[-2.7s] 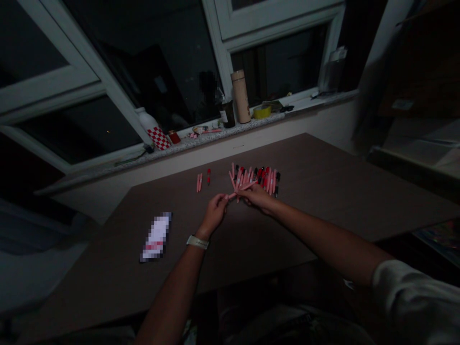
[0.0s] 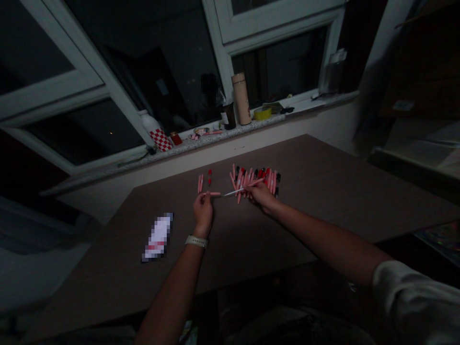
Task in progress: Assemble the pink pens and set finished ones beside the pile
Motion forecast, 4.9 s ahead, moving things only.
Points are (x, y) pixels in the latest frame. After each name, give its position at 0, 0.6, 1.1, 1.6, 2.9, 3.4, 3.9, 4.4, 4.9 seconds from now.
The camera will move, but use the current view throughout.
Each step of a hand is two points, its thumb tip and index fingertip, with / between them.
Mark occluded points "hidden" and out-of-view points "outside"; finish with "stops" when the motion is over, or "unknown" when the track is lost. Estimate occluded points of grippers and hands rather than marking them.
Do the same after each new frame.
pink pen front barrel: (213, 195) (214, 195) (222, 199) (224, 201) stops
pink pen rear barrel: (254, 183) (249, 186) (244, 190) (244, 194) (245, 190) (244, 190) (244, 194) (250, 210) (251, 212)
white pen refill: (229, 195) (232, 200) (227, 219) stops
left hand: (209, 192)/(212, 195) (214, 195)/(214, 195) (221, 201)/(220, 199) (224, 204)/(223, 200) (234, 219)/(232, 216) (235, 215)/(232, 215) (229, 203)/(231, 203) stops
right hand: (244, 186)/(244, 192) (239, 191)/(242, 191) (237, 195)/(239, 193) (236, 200)/(239, 197) (237, 193)/(240, 197) (239, 192)/(240, 196) (237, 191)/(240, 200) (242, 219)/(258, 223) (249, 222)/(254, 219)

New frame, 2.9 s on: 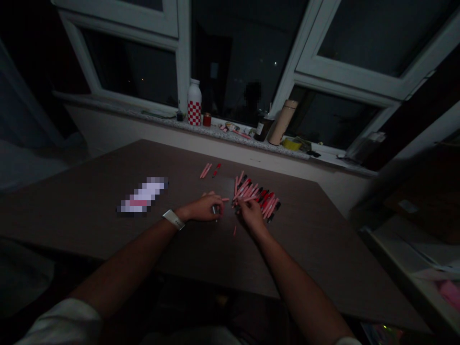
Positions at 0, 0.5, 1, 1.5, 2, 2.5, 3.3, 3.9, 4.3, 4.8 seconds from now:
pink pen rear barrel: (246, 199) (245, 198) (243, 202) (241, 219) (240, 222) (239, 220) (246, 201) stops
small pink pen insert: (234, 231) (234, 231) (234, 231) (234, 231) hidden hidden (235, 201) (234, 201) stops
left hand: (222, 219)/(222, 215) (224, 216)/(222, 214) (227, 202)/(227, 203) (229, 202)/(229, 201) (229, 202)/(230, 201) (229, 203)/(230, 202) (230, 202)/(231, 201) (232, 206)/(235, 202) (229, 199)/(227, 197) (230, 200)/(228, 198)
right hand: (238, 198)/(237, 203) (240, 198)/(238, 201) (239, 196)/(236, 205) (231, 223)/(241, 235) (234, 230)/(240, 229) (236, 226)/(240, 228) (237, 201)/(237, 204) stops

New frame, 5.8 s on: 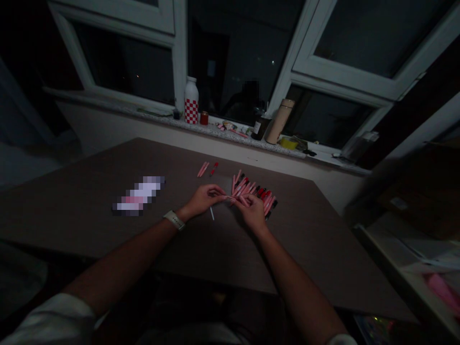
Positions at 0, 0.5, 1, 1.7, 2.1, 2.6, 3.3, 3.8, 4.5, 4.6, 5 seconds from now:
pink pen front barrel: (219, 196) (221, 199) (220, 197) (221, 200) (222, 202) (223, 200) (224, 206) (224, 204) (223, 202) (223, 202) (219, 197)
pink pen rear barrel: (243, 201) (241, 204) (239, 202) (237, 200) (237, 201) (239, 199) (242, 198) (241, 198) (235, 202) (234, 203) (226, 200)
left hand: (227, 198)/(224, 196) (227, 200)/(225, 198) (228, 199)/(227, 197) (231, 203)/(231, 194) (230, 205)/(232, 194) (231, 202)/(232, 197) (232, 212)/(235, 205) (232, 209)/(234, 204) (232, 208)/(230, 201) (231, 208)/(229, 202) (224, 188)/(221, 191)

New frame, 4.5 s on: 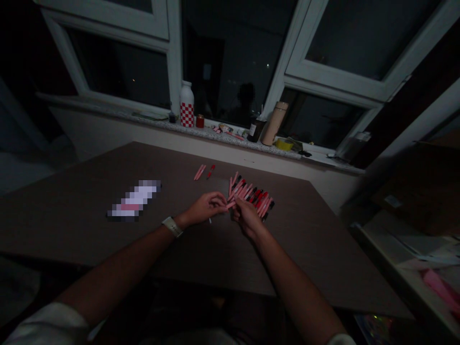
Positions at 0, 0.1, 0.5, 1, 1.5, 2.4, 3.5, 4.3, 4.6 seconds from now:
left hand: (228, 210)/(226, 204) (228, 211)/(226, 204) (220, 191)/(217, 194) (216, 201)/(215, 200) (214, 204)/(215, 203) (215, 208)/(216, 209) (216, 211)/(218, 208) (204, 192)/(204, 192) (204, 194)/(204, 194)
right hand: (235, 196)/(235, 205) (234, 196)/(234, 206) (223, 208)/(225, 205) (230, 203)/(236, 200) (231, 202)/(235, 200) (229, 204)/(233, 203) (228, 205)/(231, 203) (224, 209)/(228, 206) (223, 209)/(227, 206)

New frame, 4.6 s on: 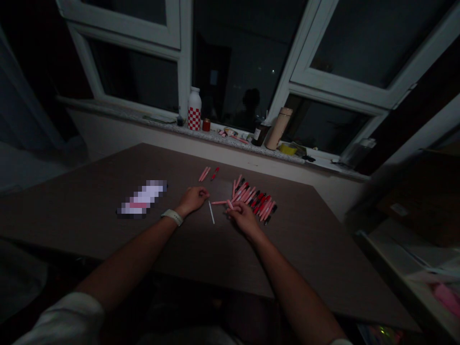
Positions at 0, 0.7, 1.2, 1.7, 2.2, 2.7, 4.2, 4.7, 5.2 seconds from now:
pink pen rear barrel: (231, 205) (231, 206) (230, 205) (227, 209) (226, 210) (222, 213) (230, 210) stops
white pen refill: (211, 213) (211, 213) (211, 212) (211, 215) (209, 217) (210, 216) (240, 198) (248, 193) (249, 189)
left hand: (209, 195)/(208, 195) (207, 194)/(207, 195) (208, 196)/(208, 197) (209, 197)/(208, 198) (212, 199)/(211, 200) (212, 200)/(212, 201) (222, 193)/(220, 191) (220, 189)/(217, 189) (216, 184)/(213, 185)
right hand: (227, 210)/(230, 208) (227, 211)/(230, 208) (226, 211)/(230, 208) (225, 214)/(227, 211) (221, 216)/(223, 216) (211, 229)/(219, 218) (224, 213)/(228, 220) (226, 208)/(227, 214) (227, 209)/(224, 213)

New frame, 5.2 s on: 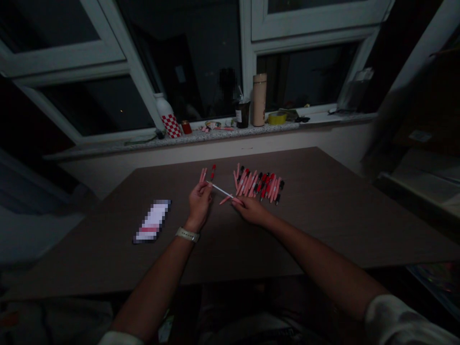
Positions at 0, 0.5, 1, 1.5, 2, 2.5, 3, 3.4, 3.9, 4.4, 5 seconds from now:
pink pen front barrel: (226, 199) (226, 199) (226, 199) (227, 199) (220, 186) (221, 186) (222, 190) stops
pink pen rear barrel: (238, 201) (238, 200) (238, 200) (243, 192) (243, 192) (243, 194) (242, 196) (239, 199) stops
white pen refill: (222, 191) (224, 192) (228, 192) (234, 184) (233, 185) (233, 188) (233, 193) hidden hidden hidden hidden
right hand: (233, 204)/(232, 208) (233, 203)/(233, 209) (233, 202)/(233, 209) (237, 194)/(239, 200) (241, 191)/(238, 197) (240, 194)/(239, 201) (238, 199)/(237, 199) (235, 202)/(233, 198) (234, 200)/(234, 205) stops

